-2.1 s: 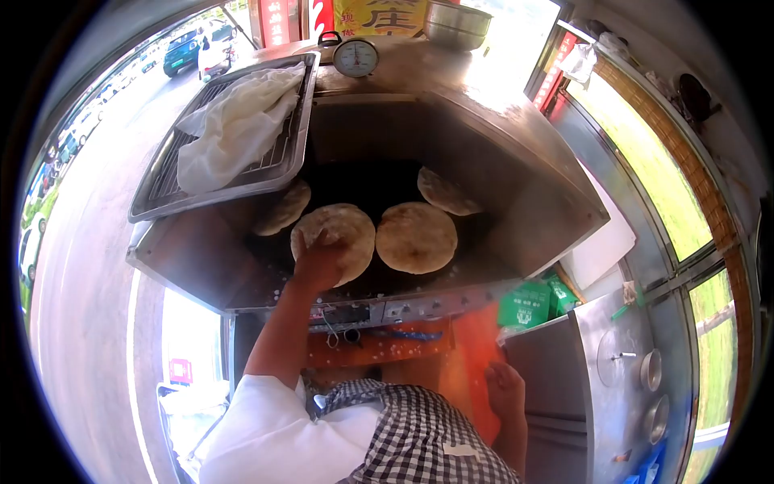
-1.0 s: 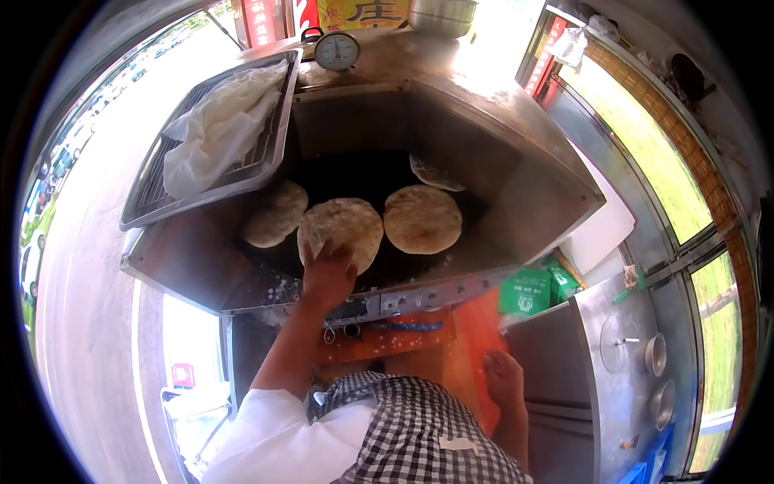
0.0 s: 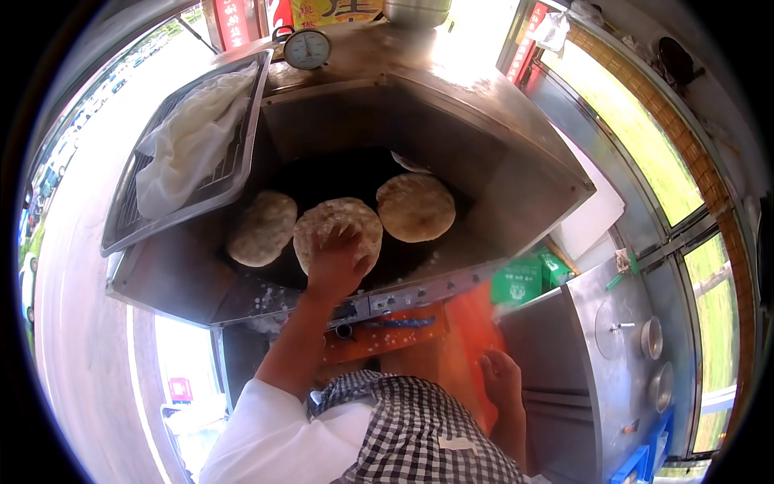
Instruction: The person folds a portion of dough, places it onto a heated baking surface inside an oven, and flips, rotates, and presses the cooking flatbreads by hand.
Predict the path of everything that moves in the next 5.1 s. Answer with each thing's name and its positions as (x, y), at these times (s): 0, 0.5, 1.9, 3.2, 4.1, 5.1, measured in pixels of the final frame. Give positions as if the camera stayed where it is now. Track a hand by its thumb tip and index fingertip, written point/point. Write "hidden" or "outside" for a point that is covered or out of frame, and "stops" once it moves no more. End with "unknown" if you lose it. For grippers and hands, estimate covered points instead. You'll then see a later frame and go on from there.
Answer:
round flatbread: (337, 237) (419, 179) stops
round flatbread: (261, 229) (261, 229) (261, 229) (261, 229) (261, 229) (327, 241)
left hand: (367, 259)/(359, 235) (329, 277)/(324, 257) (349, 287)/(346, 269) (304, 300)/(296, 284) (294, 303)/(287, 288) (284, 316)/(275, 301)
right hand: (483, 359)/(487, 352) (473, 349)/(477, 342) (478, 354)/(481, 347) (476, 354)/(478, 346) (412, 291)/(414, 276) (340, 215)/(344, 201)

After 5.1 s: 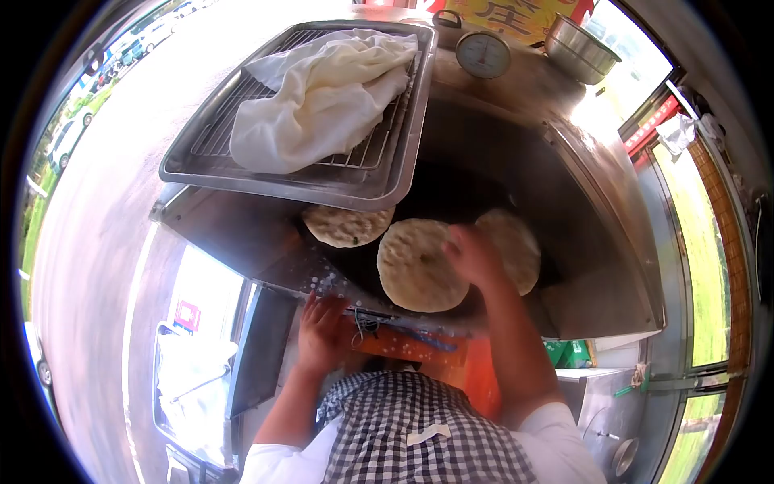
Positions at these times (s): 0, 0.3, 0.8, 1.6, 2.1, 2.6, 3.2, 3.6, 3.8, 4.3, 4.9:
round flatbread: (423, 265) (427, 265) (435, 269) (447, 264) (464, 272) (464, 272) (484, 270) (503, 271) (520, 271) (556, 271) (556, 271)
round flatbread with green fleck: (348, 223) (348, 223) (348, 223) (348, 223) (348, 223) (348, 223) (348, 223) (348, 223) (348, 223) (447, 263) (461, 269)
left hand: (348, 321)/(346, 303) (360, 322)/(357, 304) (368, 324)/(364, 306) (369, 324)/(370, 305) (409, 314)/(413, 294) (444, 294)/(457, 260) (457, 270)/(463, 249) (463, 271)/(468, 252) (469, 270)/(477, 250) (400, 272)/(402, 248) (416, 291)/(422, 273)
right hand: (445, 243)/(453, 229) (440, 237)/(450, 221) (446, 239)/(454, 222) (467, 236)/(473, 231) (500, 332)/(504, 335) (529, 345)/(535, 343) (535, 345)/(537, 344) (528, 342)/(530, 341) (526, 341)/(528, 340) (525, 345)/(527, 343) (521, 350)/(522, 349)

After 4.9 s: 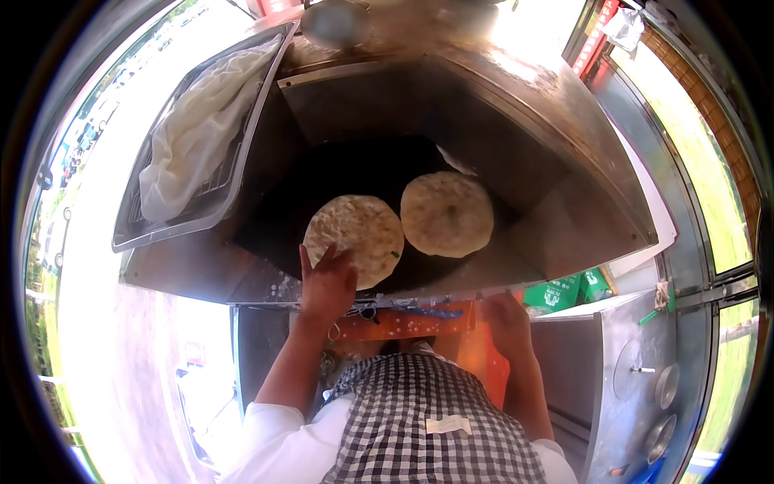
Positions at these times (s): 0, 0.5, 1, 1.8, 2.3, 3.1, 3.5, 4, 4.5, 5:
round flatbread with green fleck: (353, 241) (365, 243) (454, 195) stops
left hand: (350, 272)/(351, 253) (349, 269)/(347, 250) (347, 272)/(344, 253) (346, 288)/(345, 269) (353, 300)/(354, 280) (417, 304)/(415, 277) (423, 309)/(422, 280) (410, 312)/(407, 286) (414, 317)/(411, 291) (415, 327)/(411, 300)
right hand: (485, 306)/(489, 304) (485, 309)/(490, 306) (482, 311)/(487, 308) (469, 331)/(476, 328) (468, 353)/(473, 351) (515, 352)/(518, 351) (517, 346)/(520, 345) (516, 345)/(520, 343) (520, 341)/(522, 341) (521, 340)/(523, 338)

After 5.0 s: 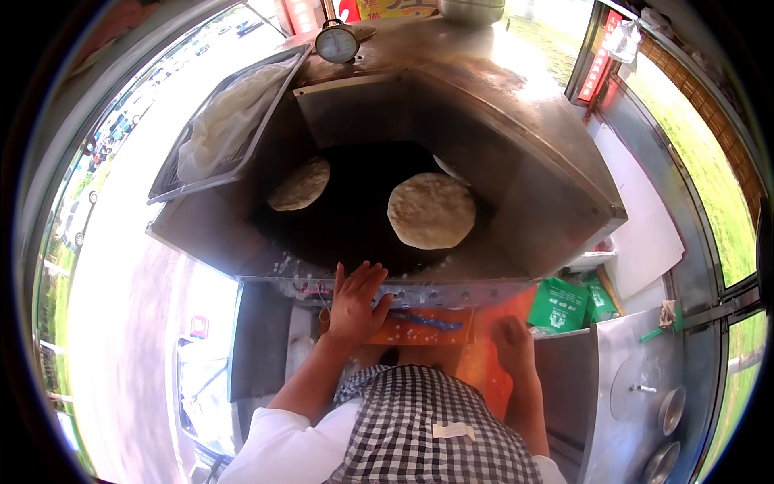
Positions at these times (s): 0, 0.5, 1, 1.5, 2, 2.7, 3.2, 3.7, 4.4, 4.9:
round flatbread: (300, 185) (300, 185) (300, 185) (300, 185) (300, 185) (313, 219) (308, 223) (310, 216) (406, 199) (432, 206)
left hand: (386, 297)/(383, 271) (380, 309)/(374, 284) (345, 292)/(341, 266) (323, 286)/(318, 260) (283, 288)/(276, 265) (268, 286)/(263, 270) (267, 290)/(262, 271) (274, 280)/(270, 261) (368, 244)/(372, 217) (454, 232)/(452, 206)
right hand: (495, 328)/(497, 326) (490, 328)/(493, 326) (454, 314)/(459, 311) (419, 294)/(427, 291) (340, 218)/(351, 213) (337, 178)/(345, 175) (318, 179)/(334, 174) (328, 179)/(336, 173) (460, 265)/(471, 266) (494, 314)/(502, 312)

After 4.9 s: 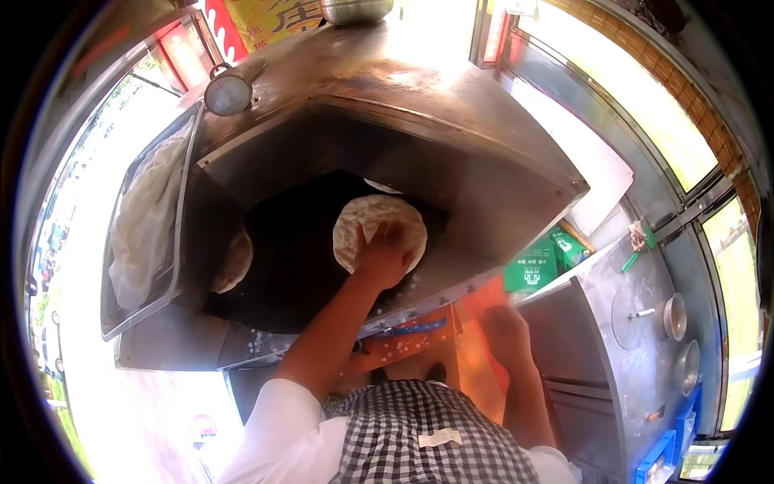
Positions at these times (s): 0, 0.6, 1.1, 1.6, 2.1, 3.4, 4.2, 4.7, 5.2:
round flatbread: (380, 235) (396, 222) (365, 220) stops
browned round flatbread: (232, 260) (232, 260) (232, 260) (232, 260) (232, 260) (248, 291) (254, 300) (252, 307) (260, 310)
left hand: (411, 253)/(399, 226) (425, 265)/(419, 238) (396, 299)/(390, 269) (295, 328)/(282, 309) (255, 323)/(241, 309) (261, 294)/(255, 277) (260, 305)/(255, 292) (255, 307)/(252, 298) (267, 306)/(260, 298)
right hand: (481, 319)/(488, 315) (488, 325)/(494, 322) (474, 327)/(478, 322) (450, 330)/(452, 326) (435, 340)/(439, 336) (445, 352)/(450, 348) (440, 351)/(444, 346) stops

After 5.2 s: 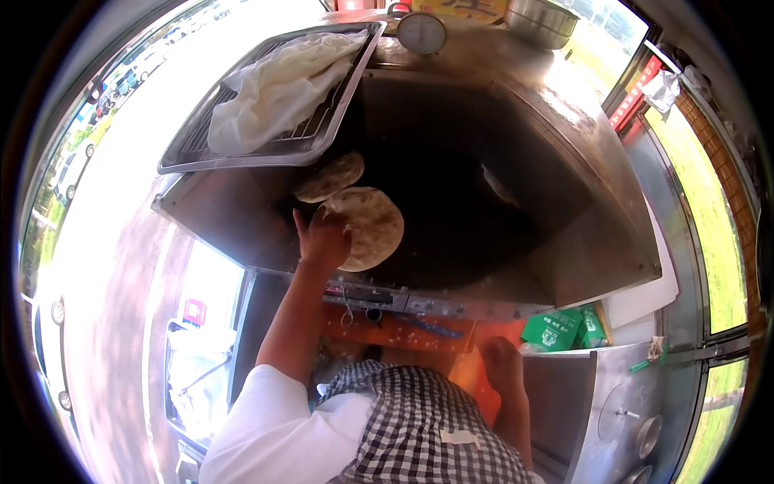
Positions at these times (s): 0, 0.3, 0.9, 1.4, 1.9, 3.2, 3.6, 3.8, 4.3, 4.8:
browned round flatbread: (362, 229) (368, 231) (378, 236) (391, 236) (451, 249) stops
left hand: (347, 232)/(343, 221) (342, 227)/(339, 218) (342, 256)/(343, 242) (373, 270)/(372, 254) (347, 242)/(340, 227) (411, 288)/(419, 272) (426, 302)/(433, 282) (437, 306)/(444, 279) (421, 317)/(424, 289) (398, 353)/(406, 334)
right hand: (481, 348)/(488, 344) (486, 348)/(491, 344) (488, 352)/(492, 350) (487, 350)/(492, 347) (488, 350)/(493, 346) (494, 360)/(500, 355) (504, 366)/(510, 363) (515, 373)/(518, 370) (507, 389)/(511, 386) (473, 412)/(479, 411)

